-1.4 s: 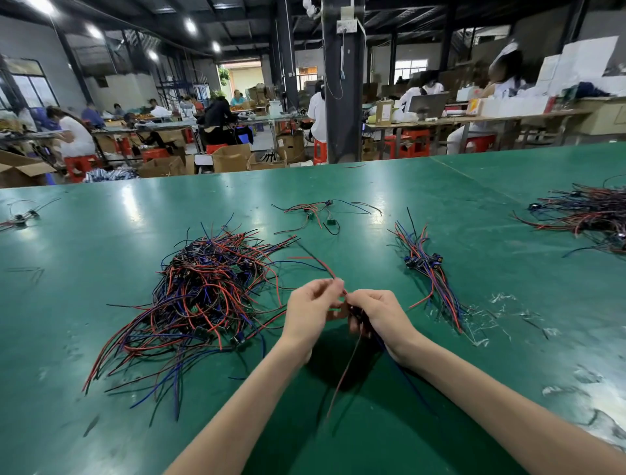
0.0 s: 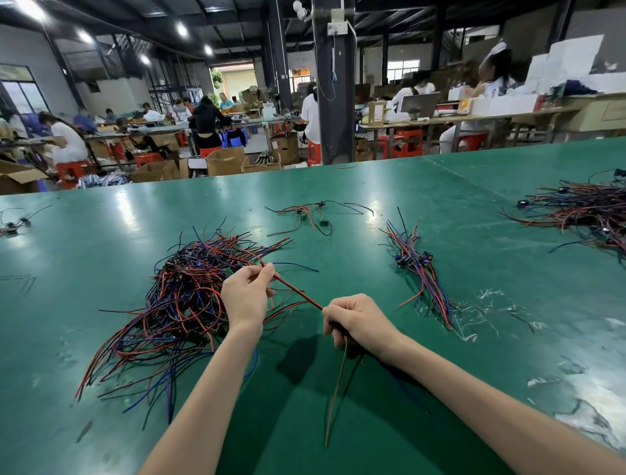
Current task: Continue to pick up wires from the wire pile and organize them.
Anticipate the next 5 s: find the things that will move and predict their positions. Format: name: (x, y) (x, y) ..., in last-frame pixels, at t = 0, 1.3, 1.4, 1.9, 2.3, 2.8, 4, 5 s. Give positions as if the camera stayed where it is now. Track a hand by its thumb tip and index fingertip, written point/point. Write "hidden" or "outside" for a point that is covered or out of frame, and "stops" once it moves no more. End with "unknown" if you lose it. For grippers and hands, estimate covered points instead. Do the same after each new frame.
black connector with red, black and blue wires: (335, 321) (335, 324) (335, 325) (335, 326) (337, 324) (343, 314) (334, 322) (343, 309)
left hand: (271, 264)/(275, 272) (260, 265)/(273, 266) (261, 267)/(272, 265) (269, 262)/(272, 268) (267, 260)/(274, 262) (309, 273)/(295, 278) (270, 262)/(280, 277) (265, 256)/(268, 254)
right hand: (325, 314)/(326, 334) (324, 317)/(325, 337) (324, 317)/(325, 337) (326, 320)/(327, 338) (326, 317)/(326, 336) (331, 304)/(328, 323) (323, 315)/(322, 333) (330, 294)/(321, 311)

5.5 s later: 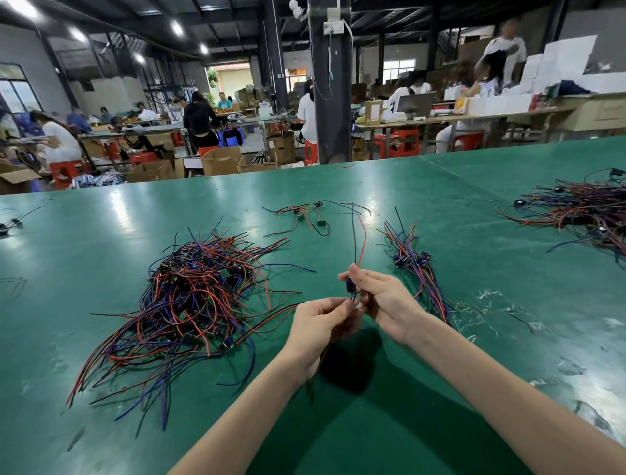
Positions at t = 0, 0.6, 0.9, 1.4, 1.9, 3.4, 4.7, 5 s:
black connector with red, black and blue wires: (351, 286) (342, 282) (343, 277) (359, 267) (378, 260) (345, 280) (412, 261) (403, 263)
left hand: (351, 305)/(361, 306) (343, 301)/(350, 307) (347, 302)/(356, 306) (366, 310)/(372, 316) (376, 313)/(384, 329) (354, 306)/(355, 310) (369, 308)/(373, 314) (277, 271)/(276, 260)
right hand: (348, 270)/(338, 280) (335, 299)/(331, 277) (338, 295)/(333, 272) (351, 282)/(355, 263) (368, 271)/(374, 256) (340, 297)/(343, 278) (414, 261)/(415, 255) (353, 294)/(351, 293)

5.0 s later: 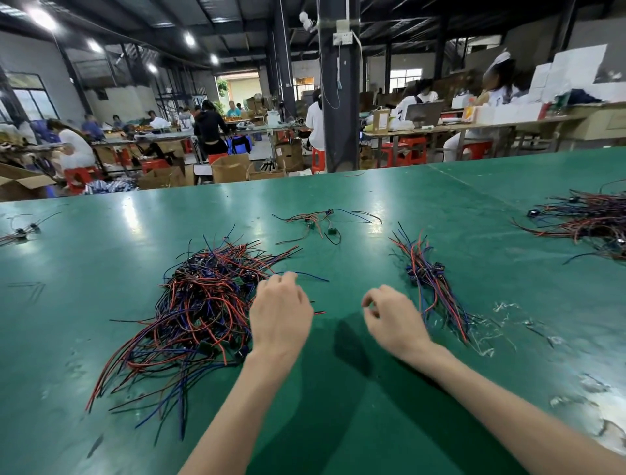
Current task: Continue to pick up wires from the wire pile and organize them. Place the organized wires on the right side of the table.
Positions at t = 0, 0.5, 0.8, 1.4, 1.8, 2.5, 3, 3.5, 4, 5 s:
black connector with red, black and blue wires: hidden hidden (260, 269) (299, 229) (325, 236) (318, 210) stops
black connector with red and black wires: hidden hidden hidden hidden hidden (294, 276) (339, 254) (353, 283) (331, 219) (331, 219)
short loose blue wire: (308, 275) (308, 275) (308, 275) (308, 275) (308, 275) (339, 280) (386, 247) (372, 276) (362, 283) (337, 252)
left hand: (292, 280)/(291, 269) (252, 275)/(242, 271) (260, 267)/(254, 263) (301, 234)/(305, 234) (328, 230)/(325, 233) (302, 281)/(296, 279) (348, 236)/(347, 245) (348, 284)/(355, 276) (342, 258)/(335, 266) (245, 281)/(237, 285)
right hand: (367, 304)/(364, 303) (353, 310)/(347, 307) (353, 309)/(346, 308) (353, 312)/(347, 310) (354, 312)/(348, 311) (356, 312)/(349, 316) (356, 312)/(349, 316) (355, 313)/(350, 318) (355, 314)/(347, 314) (351, 318)/(341, 322)

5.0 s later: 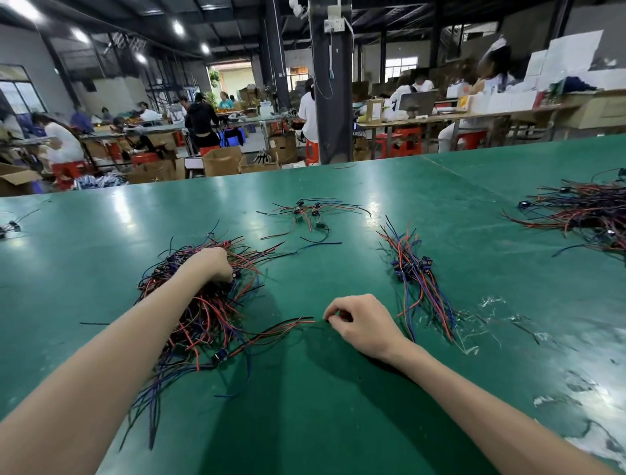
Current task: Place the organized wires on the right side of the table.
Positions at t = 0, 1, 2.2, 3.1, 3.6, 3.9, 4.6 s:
black connector with red, black and blue wires: hidden (198, 234) (231, 198) (335, 303) (336, 311) (331, 313) (330, 316)
left hand: (227, 279)/(219, 282) (196, 219)/(194, 221) (225, 200)/(223, 187) (335, 299)/(330, 298) (340, 306)/(342, 300) (331, 295)/(334, 299) (330, 296)/(324, 294)
right hand: (333, 316)/(323, 320) (334, 315)/(325, 319) (334, 316)/(326, 319) (334, 295)/(334, 300) (331, 297)/(338, 303) (326, 297)/(332, 303) (322, 303)/(325, 312)

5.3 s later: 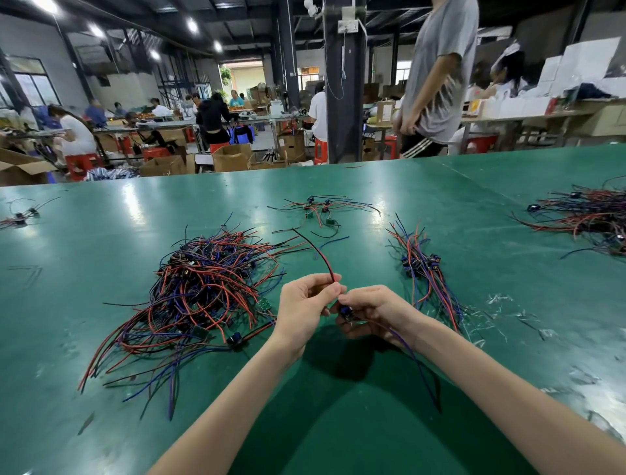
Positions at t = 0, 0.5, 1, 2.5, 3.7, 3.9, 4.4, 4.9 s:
left hand: (338, 286)/(340, 279) (336, 281)/(331, 286) (286, 259)/(283, 266) (271, 253)/(281, 264) (278, 263)/(285, 273) (277, 262)/(281, 276) (276, 257)/(279, 267) (276, 262)/(282, 264)
right hand: (336, 302)/(330, 308) (340, 302)/(338, 311) (337, 304)/(333, 316) (338, 308)/(336, 322) stops

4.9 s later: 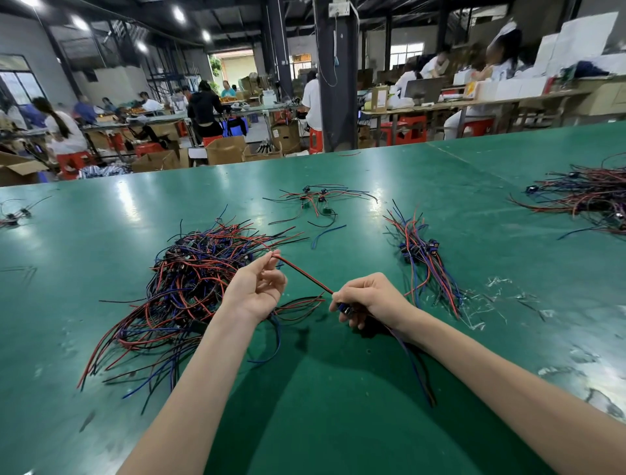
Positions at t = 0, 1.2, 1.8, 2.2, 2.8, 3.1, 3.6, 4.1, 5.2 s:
left hand: (272, 253)/(278, 254) (305, 254)/(301, 258) (326, 272)/(330, 284) (285, 258)/(290, 271) (276, 248)/(281, 261) (273, 248)/(282, 258) (278, 247)/(284, 253) (330, 274)/(335, 285) (268, 249)/(278, 253)

